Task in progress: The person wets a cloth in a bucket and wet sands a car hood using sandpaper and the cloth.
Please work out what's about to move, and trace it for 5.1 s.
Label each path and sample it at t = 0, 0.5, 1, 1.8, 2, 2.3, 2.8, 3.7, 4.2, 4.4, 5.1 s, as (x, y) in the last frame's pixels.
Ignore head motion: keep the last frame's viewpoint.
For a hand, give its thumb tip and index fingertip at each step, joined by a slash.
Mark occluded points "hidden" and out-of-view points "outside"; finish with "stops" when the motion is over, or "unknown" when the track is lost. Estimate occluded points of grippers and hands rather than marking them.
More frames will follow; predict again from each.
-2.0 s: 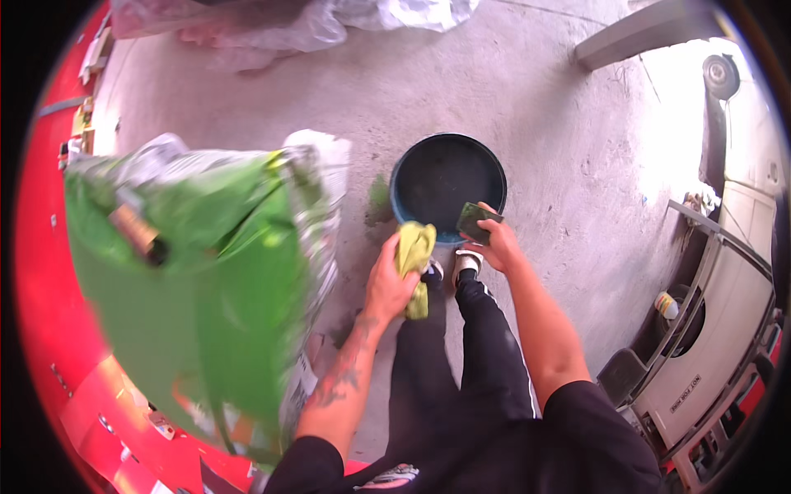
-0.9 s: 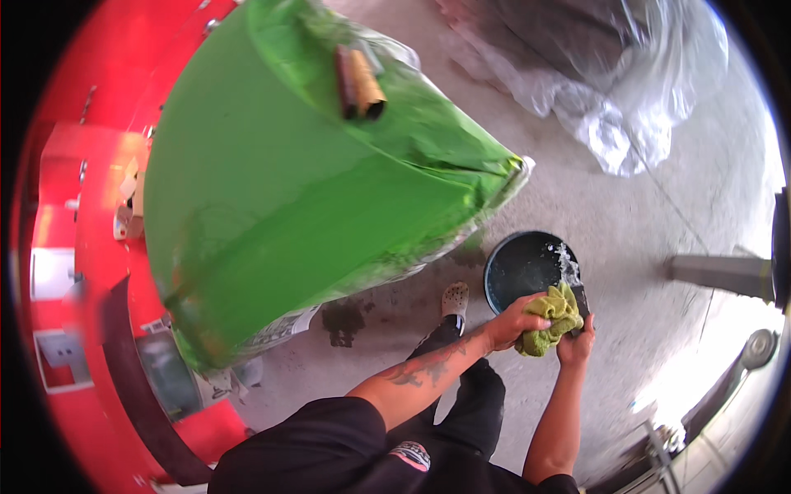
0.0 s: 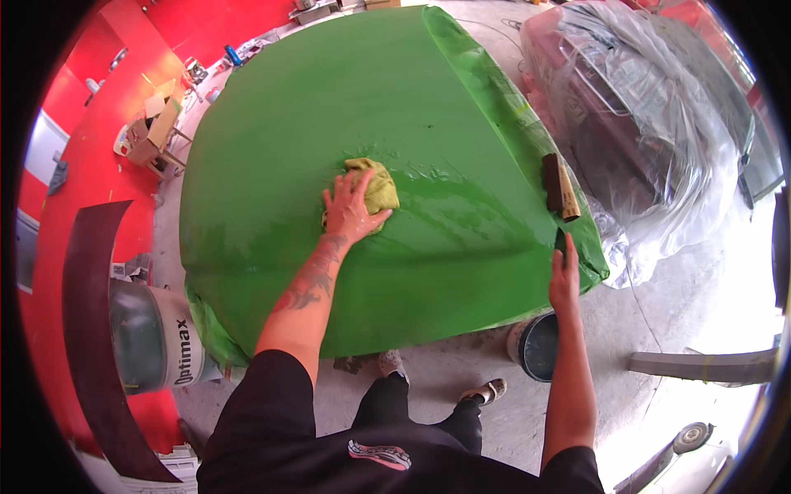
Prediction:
yellow cloth: (373, 188) (309, 172) (281, 221) (278, 222) (271, 222) (380, 141) (279, 191) (259, 217) (263, 212) stops
black sandpaper: (560, 243) (383, 198) (347, 188) (497, 154) (455, 199) (454, 190) (517, 216) (489, 143) (527, 214) (558, 257) (535, 237)
left hand: (368, 211)/(358, 173) (312, 196)/(300, 156) (294, 244)/(266, 211) (292, 243)/(263, 212) (282, 243)/(262, 215) (375, 151)/(375, 123) (278, 210)/(267, 179) (268, 240)/(244, 211) (268, 234)/(247, 205) stops
right hand: (557, 253)/(567, 234) (351, 225)/(366, 188) (325, 202)/(345, 170) (470, 143)/(493, 129) (424, 206)/(451, 181) (419, 194)/(446, 169) (488, 204)/(521, 194) (461, 139)/(483, 127) (499, 213)/(526, 197) (531, 242)/(559, 232) (437, 256)/(469, 232)

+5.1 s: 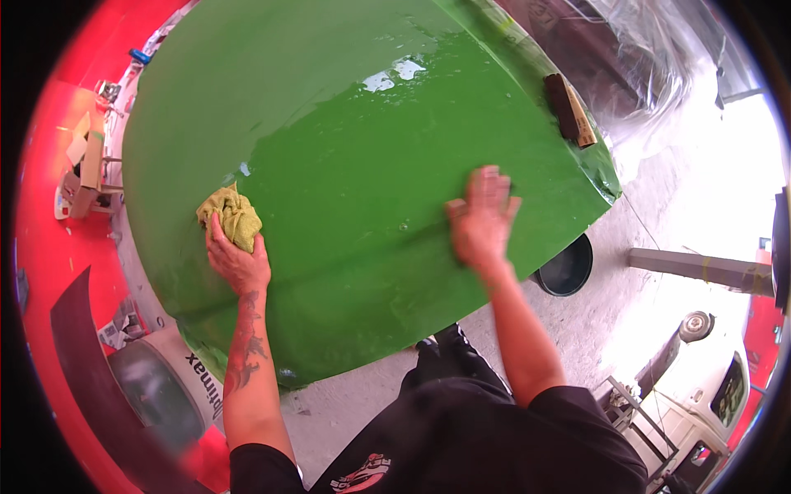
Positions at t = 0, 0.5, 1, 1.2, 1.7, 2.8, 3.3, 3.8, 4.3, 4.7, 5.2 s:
black sandpaper: (550, 164) (531, 152) (513, 120) (505, 107) hidden (487, 70) (437, 82) (378, 102) (533, 103) (502, 96) (507, 110)
right hand: (451, 204)/(480, 170) (503, 150)/(529, 129) (368, 160)/(376, 118) (468, 101)/(494, 81) (395, 93)/(410, 60) (459, 64)/(481, 46) (513, 132)/(532, 107) (332, 142)/(335, 105) (579, 121)/(542, 90) (535, 103)/(506, 88) (513, 110)/(516, 113)

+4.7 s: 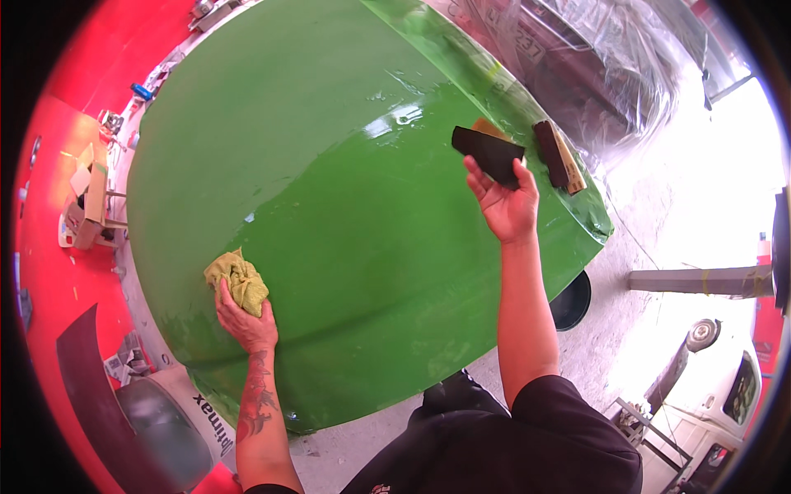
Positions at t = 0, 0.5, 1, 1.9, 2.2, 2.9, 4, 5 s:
black sandpaper: (488, 156) (495, 165) (513, 133) (387, 141) (430, 122) hidden hidden hidden
right hand: (521, 160)/(492, 146) (500, 166)/(504, 167) (501, 144)/(510, 139) (369, 163)/(372, 132) (405, 122)/(425, 97) (304, 235)/(309, 195) (329, 305)/(336, 261) (518, 217)/(543, 202)

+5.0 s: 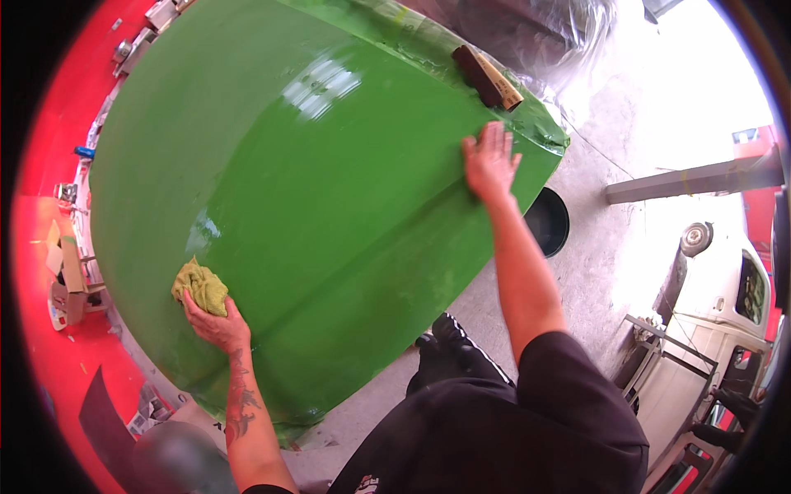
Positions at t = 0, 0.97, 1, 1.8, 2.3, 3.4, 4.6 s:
left hand: (219, 300)/(181, 295) (223, 309)/(183, 302) (224, 308)/(184, 300) (230, 310)/(187, 303) (234, 311)/(190, 301) (232, 305)/(189, 297) (225, 304)/(185, 297)
right hand: (455, 149)/(478, 127) (438, 135)/(455, 108) (418, 122)/(436, 94) (337, 73)/(351, 48) (406, 108)/(420, 78) (337, 84)/(349, 56) (353, 196)/(366, 156)

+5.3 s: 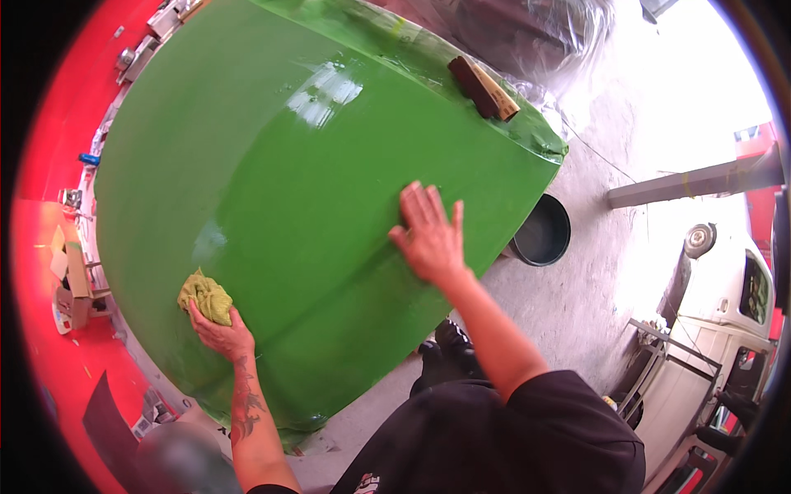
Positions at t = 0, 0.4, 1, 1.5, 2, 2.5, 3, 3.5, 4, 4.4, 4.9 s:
black sandpaper: (420, 207) (438, 193) (464, 172) (484, 157) hidden hidden hidden hidden (398, 97) (386, 139) (369, 201)
right hand: (400, 220)/(419, 182) (455, 146)/(477, 122) (448, 138)/(469, 112) (450, 161)/(466, 128) (403, 133)/(413, 99) (266, 194)/(265, 159) (306, 140)/(320, 105) (334, 127)/(350, 94) (361, 115)/(378, 85) (361, 181)/(365, 140) (350, 231)/(353, 187)

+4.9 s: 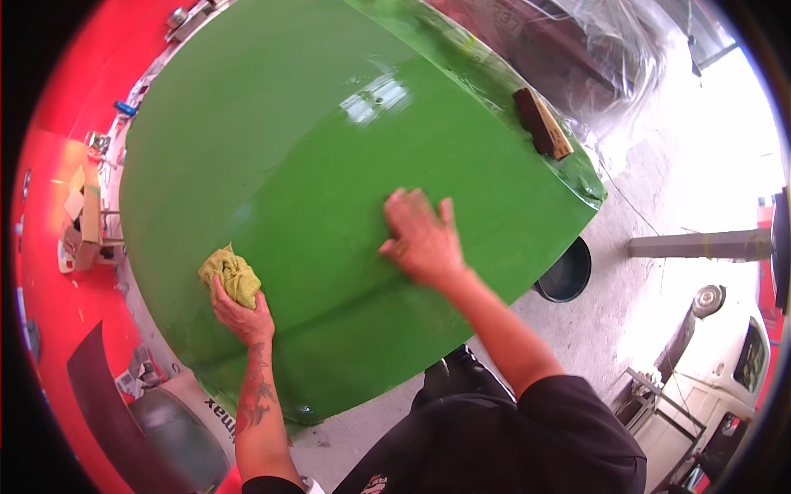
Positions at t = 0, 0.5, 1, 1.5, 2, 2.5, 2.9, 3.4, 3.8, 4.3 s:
black sandpaper: (417, 212) (390, 272) (460, 233) (508, 214) hidden hidden hidden hidden hidden hidden
right hand: (393, 237)/(403, 194) (375, 301)/(381, 254) (435, 246)/(456, 209) (489, 215)/(511, 188) (488, 153)/(507, 131) (507, 170)/(524, 146) (531, 196)/(549, 172) (531, 210)/(553, 188) (535, 210)/(556, 189) (410, 281)/(413, 238)

